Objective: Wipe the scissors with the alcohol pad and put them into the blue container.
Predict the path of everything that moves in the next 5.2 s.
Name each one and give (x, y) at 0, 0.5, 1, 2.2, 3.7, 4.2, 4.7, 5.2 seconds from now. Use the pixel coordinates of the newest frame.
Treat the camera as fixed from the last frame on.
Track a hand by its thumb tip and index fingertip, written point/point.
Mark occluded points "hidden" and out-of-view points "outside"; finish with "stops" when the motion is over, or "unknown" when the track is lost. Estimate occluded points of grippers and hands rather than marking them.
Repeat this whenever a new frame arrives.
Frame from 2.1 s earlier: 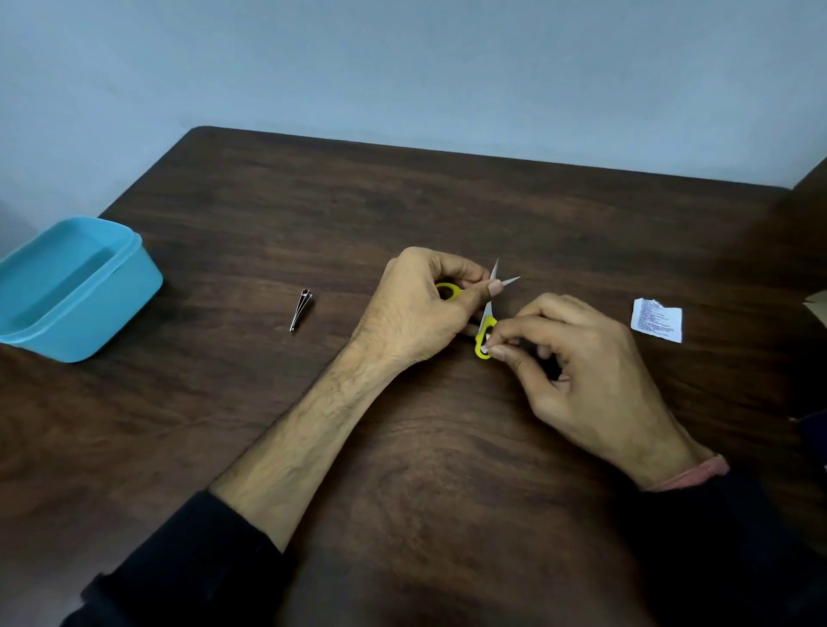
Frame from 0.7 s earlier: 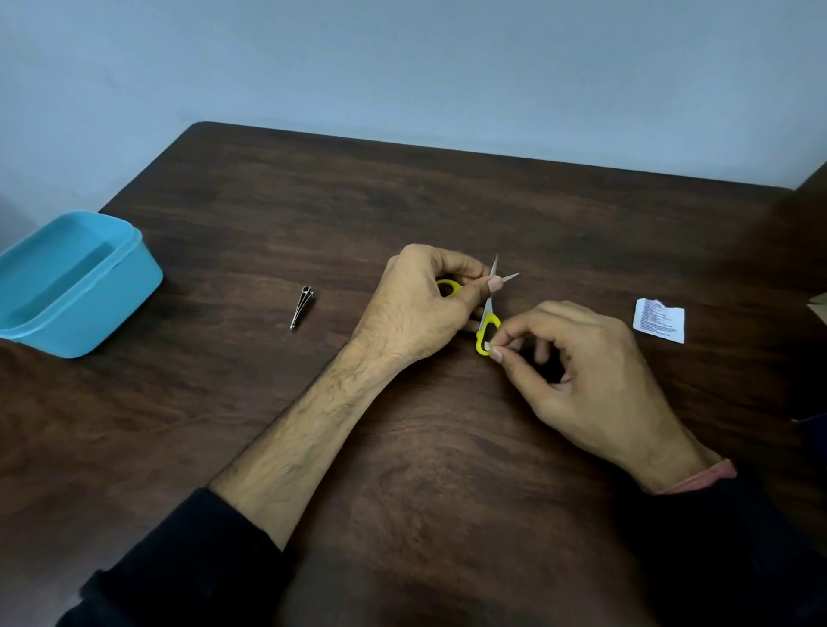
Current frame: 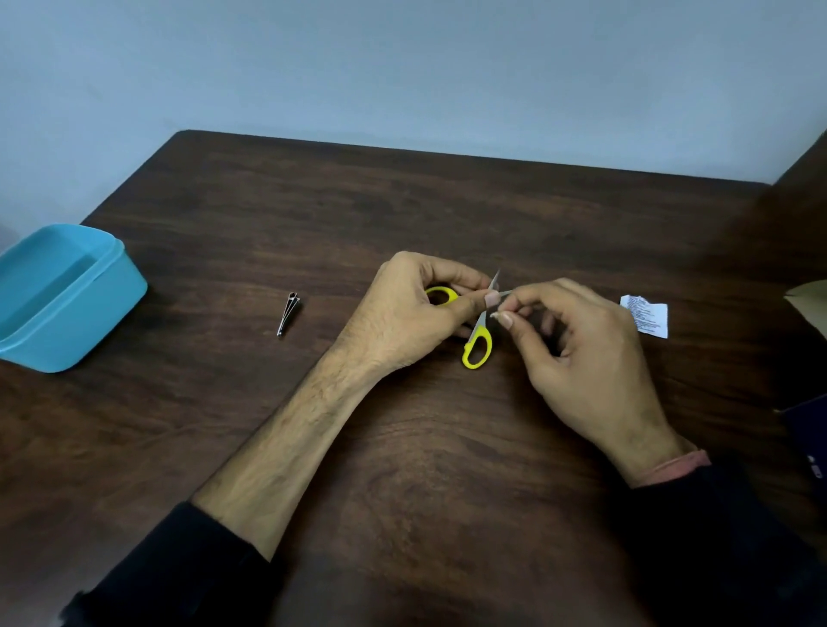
small yellow-handled scissors: (482, 312) (485, 319) (488, 312) (494, 321) (500, 308) (500, 294) (486, 289) (491, 322)
small white alcohol pad: (495, 314) (502, 301) (525, 283) (492, 315) (518, 294) (515, 298) (506, 286) (527, 274)
left hand: (488, 297)/(486, 291) (493, 320)/(494, 299) (492, 321)/(498, 295) (498, 342)/(502, 270) (495, 337)/(493, 274) (497, 296)/(496, 293) (485, 279)/(481, 287) (497, 318)/(499, 315)
right hand: (509, 321)/(507, 316) (516, 310)/(516, 304) (541, 293)/(541, 288) (511, 311)/(500, 303) (529, 295)/(513, 285) (528, 301)/(518, 297) (525, 287)/(521, 279) (538, 281)/(536, 276)

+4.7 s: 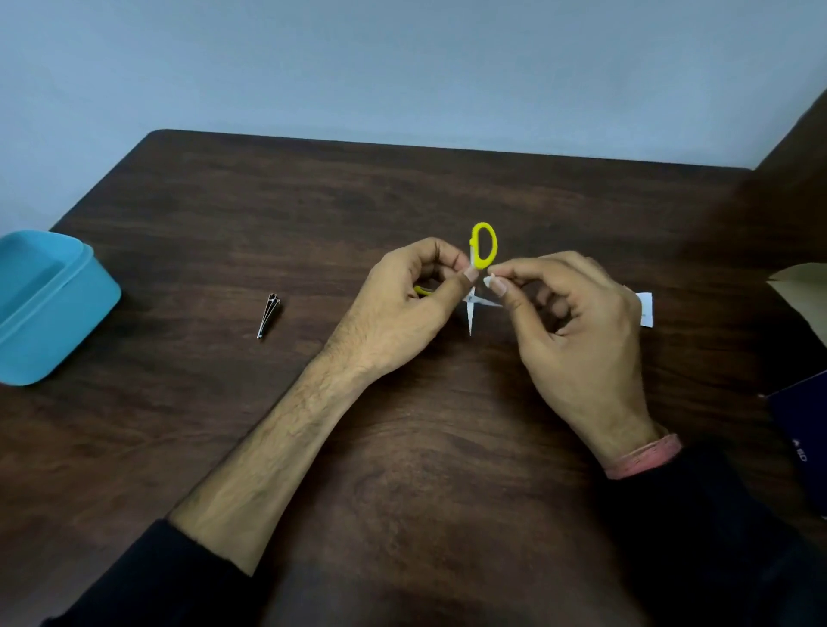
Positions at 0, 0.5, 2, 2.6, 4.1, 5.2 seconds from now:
small yellow-handled scissors: (469, 283) (475, 316) (472, 299) (478, 327) (492, 306) (490, 286)
small white alcohol pad: (488, 279) (509, 267) (505, 276) (520, 264) (525, 257) (497, 275)
left hand: (468, 273)/(464, 282) (481, 312)/(483, 309) (473, 291)/(472, 293) (479, 319)/(482, 321) (492, 313)/(489, 292) (488, 299)/(477, 279)
right hand: (508, 280)/(503, 272) (521, 274)/(518, 269) (518, 284)/(512, 280) (531, 268)/(527, 260) (530, 263)/(526, 257) (512, 276)/(509, 273)

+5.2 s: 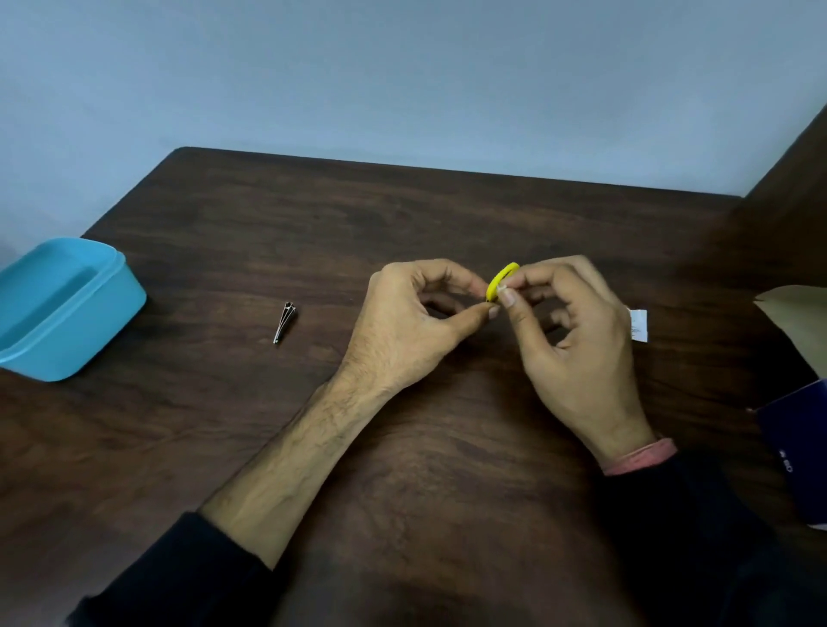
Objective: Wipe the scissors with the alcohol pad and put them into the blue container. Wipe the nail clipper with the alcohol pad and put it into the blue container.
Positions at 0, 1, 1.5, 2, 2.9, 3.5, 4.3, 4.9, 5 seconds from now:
small yellow-handled scissors: (494, 299) (193, 326) outside (23, 305) (47, 324) (62, 336) stops
metal nail clipper: (284, 322) (284, 322) (284, 322) (284, 322) (284, 322) (284, 322) (439, 275) (451, 289) (452, 291)
small white alcohol pad: (500, 288) (161, 328) outside (65, 316) (196, 339) (416, 326) (464, 282) (452, 291) (457, 286)
left hand: (491, 311)/(482, 292) (179, 346)/(164, 298) outside (32, 303)/(8, 290) (47, 312)/(28, 281) (267, 337)/(246, 328) (430, 293)/(432, 277) (441, 315)/(450, 298) (442, 317)/(451, 299)
right hand: (515, 290)/(511, 287) (204, 327)/(179, 316) (37, 256)/(22, 248) (86, 313)/(78, 314) (210, 340)/(200, 337) (425, 330)/(414, 320) (467, 291)/(471, 283) stops

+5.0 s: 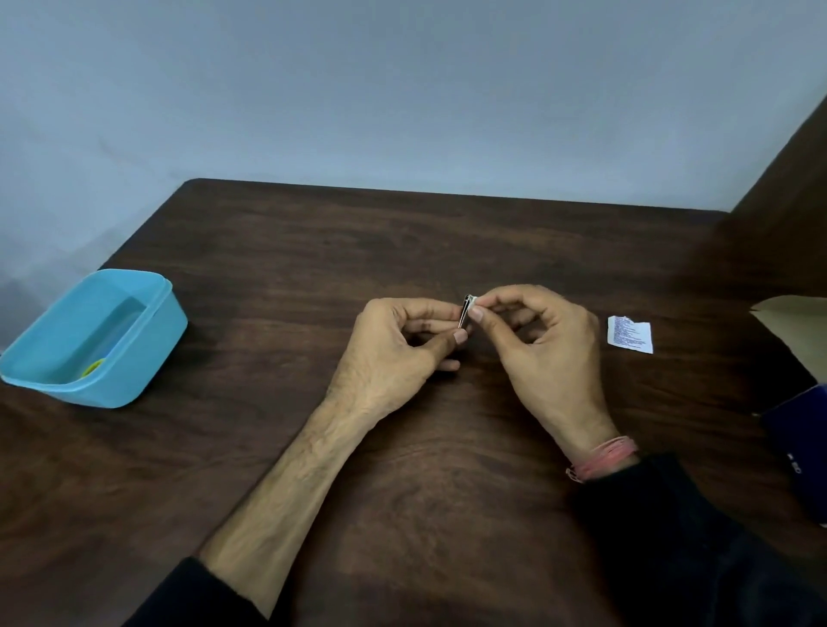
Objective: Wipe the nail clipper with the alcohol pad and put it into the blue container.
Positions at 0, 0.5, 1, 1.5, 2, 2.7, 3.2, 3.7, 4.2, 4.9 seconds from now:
small white alcohol pad: (472, 306) (464, 317) (456, 321) (455, 322) (457, 321) (463, 319) (464, 320) (466, 320) (468, 327) (482, 316)
left hand: (458, 336)/(466, 319) (456, 338)/(466, 320) (453, 340)/(464, 318) (453, 340)/(466, 319) (454, 337)/(463, 317) (454, 325)/(463, 316) (456, 322)/(455, 315) (454, 321)/(448, 321) (452, 323)/(449, 318) (465, 342)/(482, 298)
right hand: (480, 314)/(482, 308) (473, 323)/(473, 318) (466, 327)/(465, 322) (466, 329)/(466, 324) (467, 328)/(469, 321) (470, 323)/(477, 318) (470, 322)/(470, 309) (471, 318)/(472, 318) (472, 320)/(470, 325) (490, 311)/(484, 311)

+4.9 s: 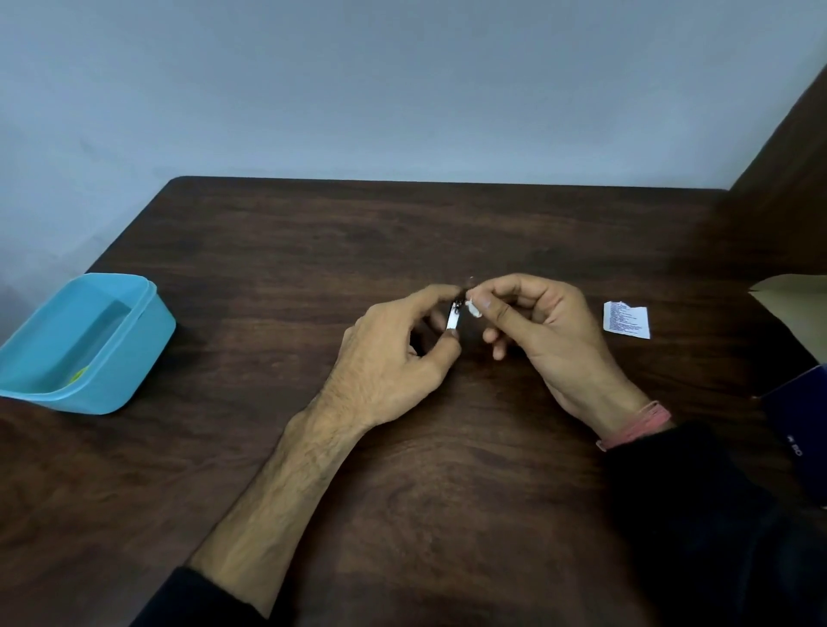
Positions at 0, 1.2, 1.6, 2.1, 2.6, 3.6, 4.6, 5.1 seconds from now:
small white alcohol pad: (473, 308) (480, 304) (461, 316) (470, 309) (460, 318) (465, 312) (456, 317) (459, 318)
left hand: (456, 334)/(472, 289) (451, 324)/(465, 304) (457, 339)/(476, 326) (459, 342)/(479, 325) (457, 342)/(480, 327) (470, 341)/(465, 290) (448, 326)/(468, 317) (445, 328)/(463, 304)
right hand: (481, 302)/(475, 302) (491, 304)/(491, 302) (475, 317)/(474, 312) (479, 314)/(479, 311) (477, 319)/(475, 313) (478, 314)/(475, 309) (472, 323)/(469, 317) (472, 319)/(468, 312)

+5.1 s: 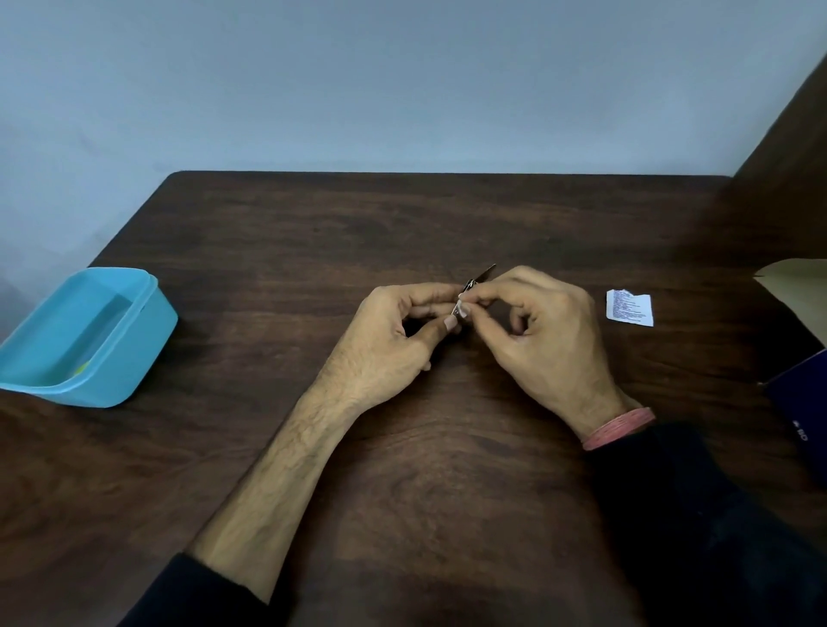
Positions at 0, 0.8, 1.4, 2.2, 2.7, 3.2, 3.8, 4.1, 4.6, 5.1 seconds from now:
metal nail clipper: (467, 292) (469, 296) (471, 292) (467, 294) (449, 285) (462, 284) (467, 289) (463, 294) (467, 293) (470, 287)
small white alcohol pad: (461, 308) (448, 318) (462, 309) (469, 302) (467, 299) (468, 300) (460, 301) (472, 290) (460, 304) (460, 304)
right hand: (474, 308)/(470, 302) (466, 322)/(460, 315) (473, 310)/(471, 304) (477, 305)/(474, 300) (480, 303)/(479, 300) (480, 303)/(482, 299) (477, 304)/(475, 300) (486, 296)/(483, 291) (478, 304)/(475, 298) (476, 303)/(470, 296)

